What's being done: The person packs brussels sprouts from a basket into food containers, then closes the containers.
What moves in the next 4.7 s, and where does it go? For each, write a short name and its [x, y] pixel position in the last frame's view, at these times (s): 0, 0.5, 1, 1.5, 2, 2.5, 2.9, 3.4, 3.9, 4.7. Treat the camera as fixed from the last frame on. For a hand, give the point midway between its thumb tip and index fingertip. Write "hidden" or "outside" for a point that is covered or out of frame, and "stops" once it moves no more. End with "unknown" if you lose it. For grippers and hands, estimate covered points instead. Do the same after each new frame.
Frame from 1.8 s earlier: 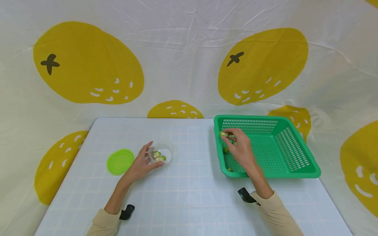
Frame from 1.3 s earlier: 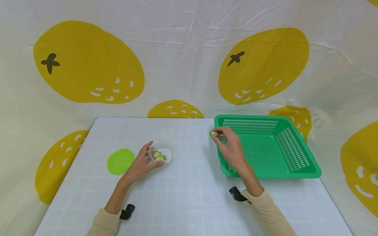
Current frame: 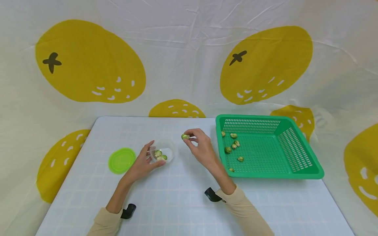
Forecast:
green brussels sprout: [185, 137] [177, 139] [171, 142] [167, 145] [165, 149] [163, 151] [163, 151] [163, 151] [165, 150] [167, 149]
right hand: [183, 138] [174, 141] [168, 143] [164, 147] [160, 150] [160, 152] [160, 151] [162, 151] [162, 151] [170, 150]

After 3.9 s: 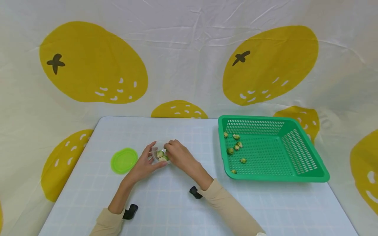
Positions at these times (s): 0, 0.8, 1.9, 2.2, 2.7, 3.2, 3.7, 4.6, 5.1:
right hand: [164, 152] [172, 151] [194, 143] [201, 140] [216, 137] [227, 139] [231, 143] [229, 152] [229, 154]

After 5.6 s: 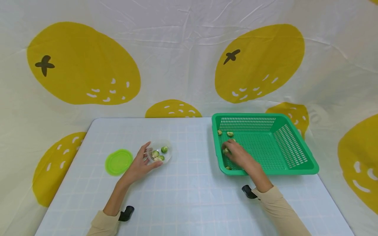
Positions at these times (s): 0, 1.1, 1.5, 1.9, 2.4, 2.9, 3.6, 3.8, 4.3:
green brussels sprout: [226, 150] [227, 143] [224, 137] [220, 133] [210, 134] [198, 136] [182, 139] [178, 140] [171, 143]
right hand: [224, 153] [225, 145] [223, 138] [218, 135] [207, 136] [196, 138] [179, 140] [175, 141] [167, 145]

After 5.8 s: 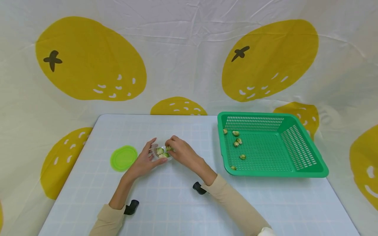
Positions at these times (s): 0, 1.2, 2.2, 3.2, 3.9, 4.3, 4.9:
right hand: [165, 151] [166, 152] [169, 152] [188, 146] [204, 140] [214, 137] [229, 136]

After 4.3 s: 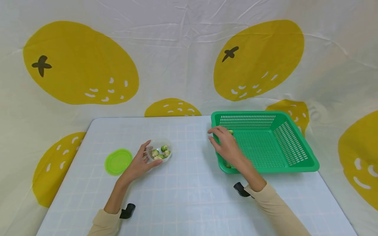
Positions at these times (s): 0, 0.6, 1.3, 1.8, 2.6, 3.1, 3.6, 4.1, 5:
small green brussels sprout: [237, 155] [237, 155] [237, 155] [237, 155] [237, 155] [236, 153] [234, 149] [231, 143] [223, 135]
right hand: [208, 136] [223, 135] [231, 144] [233, 153] [235, 157] [234, 155] [232, 150] [229, 144] [221, 135]

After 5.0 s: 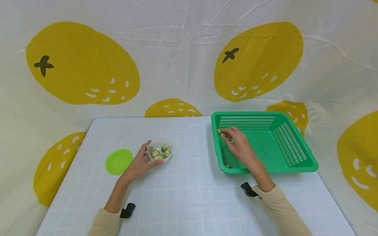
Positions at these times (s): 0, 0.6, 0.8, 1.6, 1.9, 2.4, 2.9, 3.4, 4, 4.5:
small green brussels sprout: [223, 135] [212, 132] [207, 132] [190, 133] [183, 134] [172, 138] [166, 141] [162, 144] [159, 146] [158, 147]
right hand: [221, 136] [210, 132] [205, 132] [187, 133] [180, 135] [169, 139] [163, 143] [158, 144] [155, 147] [155, 148]

